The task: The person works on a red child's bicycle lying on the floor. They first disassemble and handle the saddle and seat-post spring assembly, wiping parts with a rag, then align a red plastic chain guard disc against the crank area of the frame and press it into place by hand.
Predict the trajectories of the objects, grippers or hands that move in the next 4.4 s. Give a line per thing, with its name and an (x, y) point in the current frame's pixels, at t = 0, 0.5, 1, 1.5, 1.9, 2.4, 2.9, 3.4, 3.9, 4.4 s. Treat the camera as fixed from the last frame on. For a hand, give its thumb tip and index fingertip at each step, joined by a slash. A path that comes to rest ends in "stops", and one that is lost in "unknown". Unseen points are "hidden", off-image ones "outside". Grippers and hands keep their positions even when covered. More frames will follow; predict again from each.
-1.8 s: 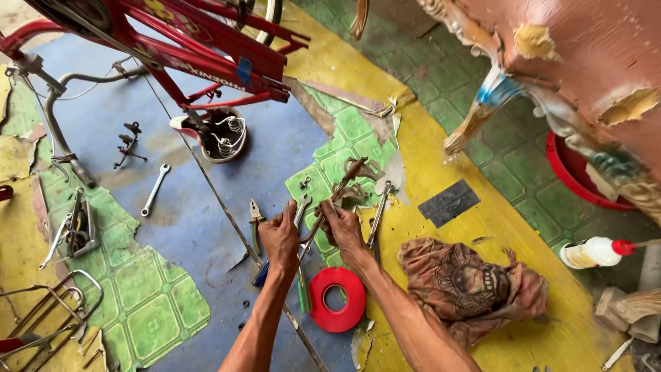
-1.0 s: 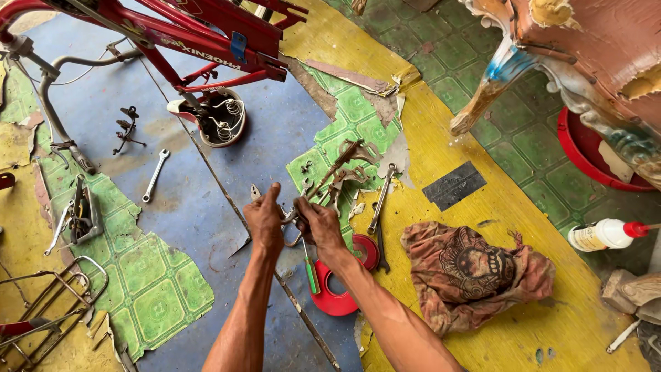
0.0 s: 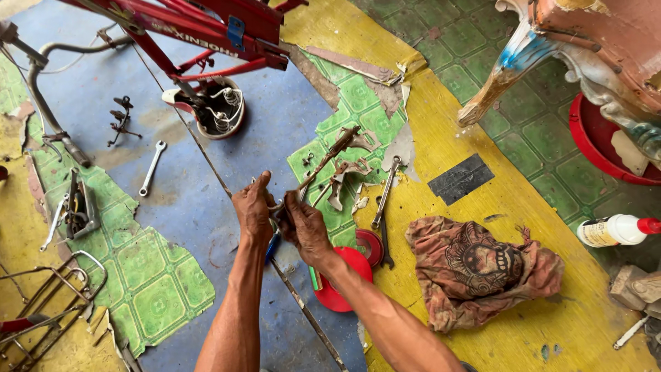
metal bicycle kickstand with springs: (314, 176) (314, 173) (314, 174) (323, 177) (328, 178) (316, 177) (313, 177) (315, 177) (321, 177) (324, 179)
small folded piece of sandpaper: (290, 205) (302, 189) (306, 190) (314, 185) (321, 184) (304, 198) (302, 192) (312, 186) (300, 201) (306, 198)
left hand: (267, 174)/(266, 193) (263, 173)/(264, 192) (266, 175)/(268, 196) (274, 180)/(275, 203) (279, 181)/(278, 207) (269, 177)/(273, 195) (266, 176)/(267, 195) (269, 177)/(270, 198) (272, 176)/(273, 198) (275, 178)/(274, 203)
right hand: (290, 192)/(284, 212) (307, 174)/(297, 191) (309, 172)/(304, 188) (304, 182)/(313, 197) (311, 175)/(321, 194) (303, 185)/(296, 203) (301, 177)/(300, 201) (310, 178)/(310, 198) (293, 194)/(306, 211) (296, 195)/(304, 197)

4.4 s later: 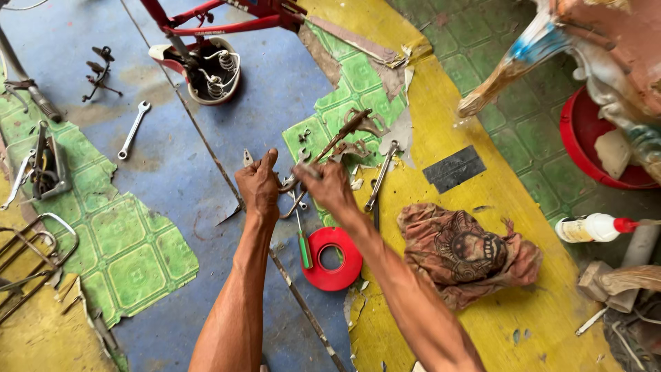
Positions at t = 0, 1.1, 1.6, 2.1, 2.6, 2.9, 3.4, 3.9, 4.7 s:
metal bicycle kickstand with springs: (323, 155) (331, 153) (326, 154) (325, 155) (332, 156) (336, 156) (357, 138) (337, 125) (331, 145)
reddish-brown printed rag: (468, 252) (468, 252) (468, 252) (468, 252) (468, 252) (462, 259) (324, 215) (316, 196) (423, 214)
small folded piece of sandpaper: (307, 172) (310, 168) (312, 173) (305, 176) (345, 217) (364, 214) stops
left hand: (272, 150)/(270, 175) (278, 152)/(273, 182) (277, 150)/(273, 179) (277, 150)/(273, 178) (279, 151)/(276, 181) (288, 149)/(285, 179) (297, 151)/(304, 175) (310, 158)/(307, 185) (300, 151)/(301, 180)
right hand: (294, 168)/(301, 172) (294, 167)/(313, 180) (308, 162)/(320, 195) (293, 166)/(307, 189) (345, 199)/(348, 212) (429, 234)/(440, 235) (334, 175)/(354, 188) (327, 134)/(323, 153) (422, 185)/(426, 184)

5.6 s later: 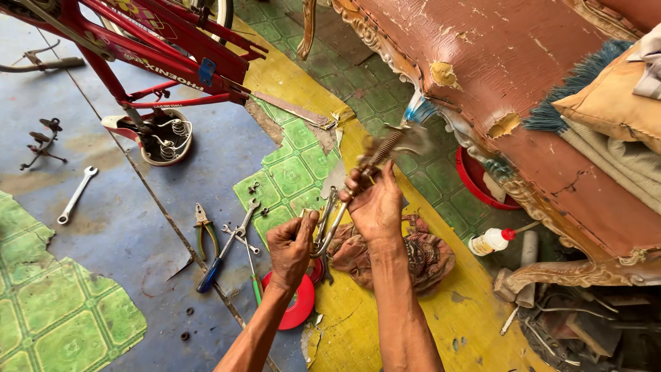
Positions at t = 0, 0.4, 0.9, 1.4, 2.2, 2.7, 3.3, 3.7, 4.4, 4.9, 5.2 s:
metal bicycle kickstand with springs: (362, 178) (369, 171) (340, 172) (349, 188) (316, 188) (298, 182) (284, 182) (266, 210) (272, 215) stops
small folded piece of sandpaper: (304, 254) (304, 254) (304, 254) (304, 254) (304, 254) (304, 254) (304, 254) (308, 247) (314, 237) (301, 223) (285, 230)
left hand: (312, 215)/(307, 242) (327, 227)/(319, 225) (329, 237)/(312, 259) (326, 243)/(312, 266) (281, 219)/(284, 243) (280, 214)/(281, 224) (268, 169)/(285, 182) (271, 181)/(258, 183) (271, 187)/(266, 207) (268, 170)/(270, 189) (279, 172)/(276, 193)
right hand: (393, 162)/(365, 167) (379, 170)/(359, 177) (352, 178)/(328, 180) (386, 199)/(366, 201) (362, 196)/(347, 205) (338, 205)/(330, 211) (305, 217)/(299, 223) (280, 229)/(273, 238) (326, 232)/(323, 232) (308, 226)/(309, 222) (282, 230)/(288, 226)

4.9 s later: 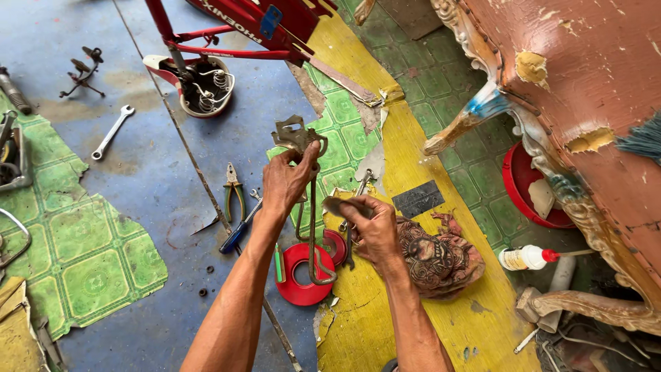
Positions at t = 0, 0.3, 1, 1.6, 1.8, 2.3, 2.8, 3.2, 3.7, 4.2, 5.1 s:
metal bicycle kickstand with springs: (309, 193) (313, 194) (317, 197) (324, 195) (316, 195) (324, 200) (318, 199) (331, 201) (333, 206) stops
small folded piece of sandpaper: (341, 207) (325, 212) (327, 204) (337, 198) (321, 214) (336, 210) (313, 225) (347, 202) (328, 233) (350, 228) (341, 231)
left hand: (317, 144)/(312, 163) (326, 147)/(317, 169) (334, 150)/(322, 168) (346, 156)/(331, 172) (338, 151)/(326, 170) (351, 155)/(332, 173) (348, 159)/(334, 176) (361, 164)/(342, 178) (365, 169)/(342, 186) stops
right hand: (344, 210)/(345, 205) (319, 209)/(324, 206) (322, 198)/(325, 205) (334, 190)/(333, 201) (324, 202)/(330, 210) (347, 209)/(344, 207) (327, 232)/(308, 219) (345, 230)/(331, 211) (343, 230)/(326, 220) (363, 221)/(361, 223) (354, 226)/(357, 229)

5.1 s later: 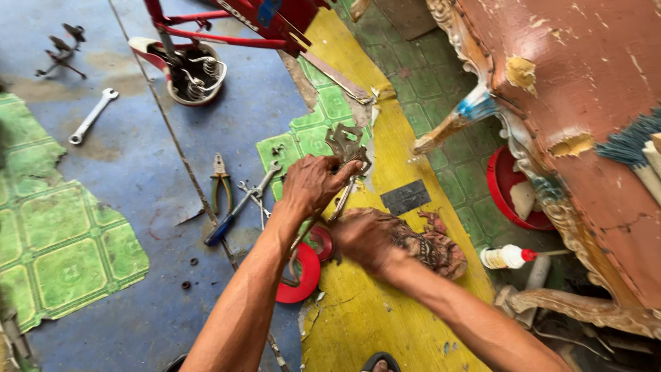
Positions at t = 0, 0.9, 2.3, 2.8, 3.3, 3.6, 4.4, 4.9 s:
metal bicycle kickstand with springs: (324, 199) (323, 199) (308, 198) (308, 200) (321, 200) (321, 198) (325, 199) (318, 197)
small folded piece of sandpaper: (328, 226) (336, 203) (298, 240) (317, 214) (338, 203) (337, 201) (342, 211) (319, 224)
left hand: (359, 166)/(334, 181) (357, 165)/(335, 179) (340, 154)/(322, 172) (342, 159)/(322, 176) (356, 163)/(333, 177) (356, 159)/(335, 175) (359, 161)/(334, 175) (350, 156)/(330, 175)
right hand: (341, 221)/(345, 225) (352, 228)/(330, 198) (307, 240)/(292, 223) (324, 226)/(304, 212) (332, 230)/(324, 203) (331, 236)/(323, 202) (345, 224)/(346, 218) (333, 226)/(328, 219)

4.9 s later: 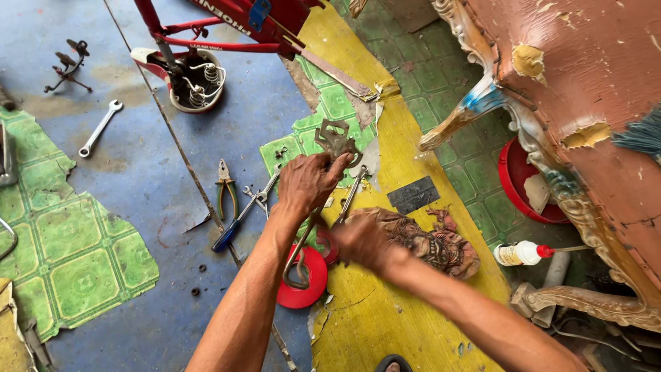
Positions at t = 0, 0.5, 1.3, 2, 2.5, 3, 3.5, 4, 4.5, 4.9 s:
metal bicycle kickstand with springs: (320, 199) (314, 201) (319, 199) (320, 201) (317, 202) (308, 202) stops
small folded piece of sandpaper: (323, 226) (314, 235) (335, 200) (317, 222) (330, 206) (305, 230) (301, 232) (303, 228) (307, 222) (312, 217)
left hand: (350, 157)/(332, 176) (344, 157)/(325, 178) (349, 160)/(330, 179) (352, 161)/(331, 179) (347, 157)/(329, 177) (337, 157)/(322, 175) stops
right hand: (337, 229)/(332, 221) (320, 246)/(300, 235) (344, 219)/(324, 202) (331, 225)/(336, 226) (340, 228)/(318, 208) (321, 238)/(301, 221) (314, 238)/(297, 220) (324, 233)/(297, 219) (319, 232)/(304, 217) (317, 228)/(295, 218)

